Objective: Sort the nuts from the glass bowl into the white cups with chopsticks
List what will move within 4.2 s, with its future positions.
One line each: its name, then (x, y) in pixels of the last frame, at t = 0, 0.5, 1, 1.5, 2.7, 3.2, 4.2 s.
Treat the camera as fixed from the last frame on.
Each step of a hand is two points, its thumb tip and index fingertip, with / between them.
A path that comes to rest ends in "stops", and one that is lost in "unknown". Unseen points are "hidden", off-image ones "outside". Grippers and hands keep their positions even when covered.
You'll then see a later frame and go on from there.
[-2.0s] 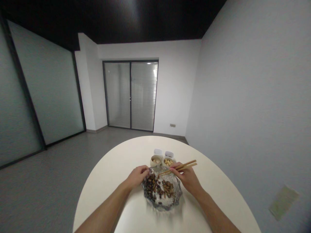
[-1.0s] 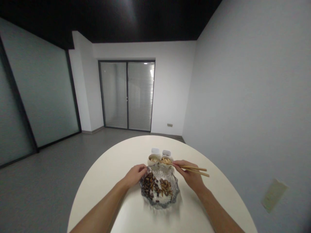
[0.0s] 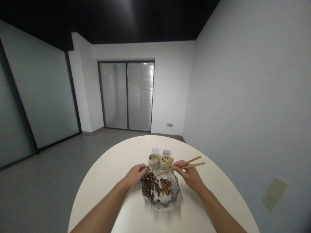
pair of wooden chopsticks: (181, 167) (177, 171) (180, 167) (186, 160) (181, 168) (179, 170) (190, 156)
right hand: (173, 166)/(173, 167) (168, 170)/(168, 171) (172, 167)/(171, 166) (179, 157)/(178, 157) (173, 168)/(171, 170) (172, 168)/(171, 169) (183, 152)/(182, 152)

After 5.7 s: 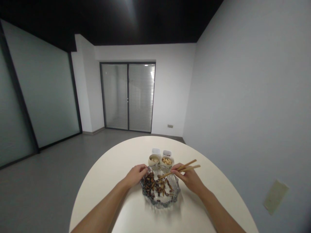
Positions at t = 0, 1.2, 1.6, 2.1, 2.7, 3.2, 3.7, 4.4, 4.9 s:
pair of wooden chopsticks: (179, 171) (187, 159) (185, 158) (185, 166) (179, 170) stops
right hand: (172, 170)/(171, 171) (179, 156)/(178, 156) (178, 156)/(176, 156) (177, 164)/(176, 166) (172, 170)/(171, 171) (172, 170)/(170, 170) (172, 172)/(171, 172) (173, 168)/(172, 168) (173, 169)/(171, 169)

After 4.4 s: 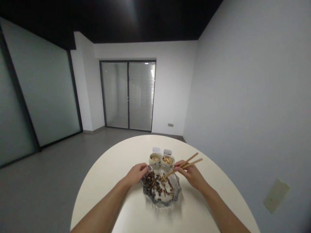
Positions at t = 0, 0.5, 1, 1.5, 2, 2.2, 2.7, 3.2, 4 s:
pair of wooden chopsticks: (181, 168) (181, 168) (183, 166) (189, 157) (189, 145) (184, 147) (186, 158) (184, 163) (175, 166)
right hand: (174, 167)/(173, 167) (174, 168)/(172, 168) (175, 166)/(174, 166) (182, 155)/(180, 154) (182, 142)/(182, 142) (179, 146)/(178, 144) (178, 156)/(178, 157) (178, 161)/(177, 163) (169, 164)/(168, 166)

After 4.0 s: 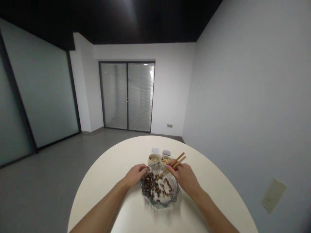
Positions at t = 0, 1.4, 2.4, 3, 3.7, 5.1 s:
pair of wooden chopsticks: (173, 166) (184, 160) (190, 160) (179, 169) (170, 174) (173, 168)
right hand: (167, 164)/(166, 166) (176, 157)/(174, 156) (182, 158)/(181, 158) (173, 169)/(171, 169) (162, 176)/(162, 178) (168, 166)/(168, 167)

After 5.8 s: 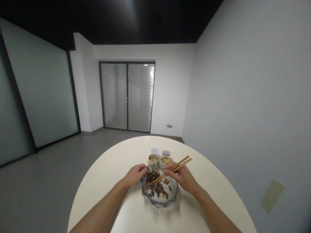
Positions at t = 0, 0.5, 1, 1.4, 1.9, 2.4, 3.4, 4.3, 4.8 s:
pair of wooden chopsticks: (171, 171) (177, 167) (190, 155) (187, 149) (189, 152) (177, 163) (172, 167) (178, 162) (175, 146)
right hand: (165, 170)/(164, 170) (169, 166)/(168, 166) (182, 152)/(182, 152) (181, 146)/(181, 146) (182, 148)/(182, 149) (169, 164)/(168, 165) (164, 168)/(162, 168) (170, 162)/(167, 162) (168, 145)/(167, 144)

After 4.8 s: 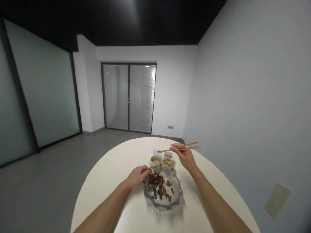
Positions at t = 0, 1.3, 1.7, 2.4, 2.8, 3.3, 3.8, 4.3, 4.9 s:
pair of wooden chopsticks: (179, 148) (178, 164) (175, 170) (174, 172) (178, 170) (185, 160) (174, 149) (180, 154) (174, 171)
right hand: (172, 147)/(171, 146) (171, 163)/(169, 164) (168, 170)/(166, 171) (166, 172)/(165, 173) (169, 170)/(168, 170) (174, 158)/(173, 158) (168, 147)/(167, 148) (173, 152)/(172, 153) (167, 169)/(166, 171)

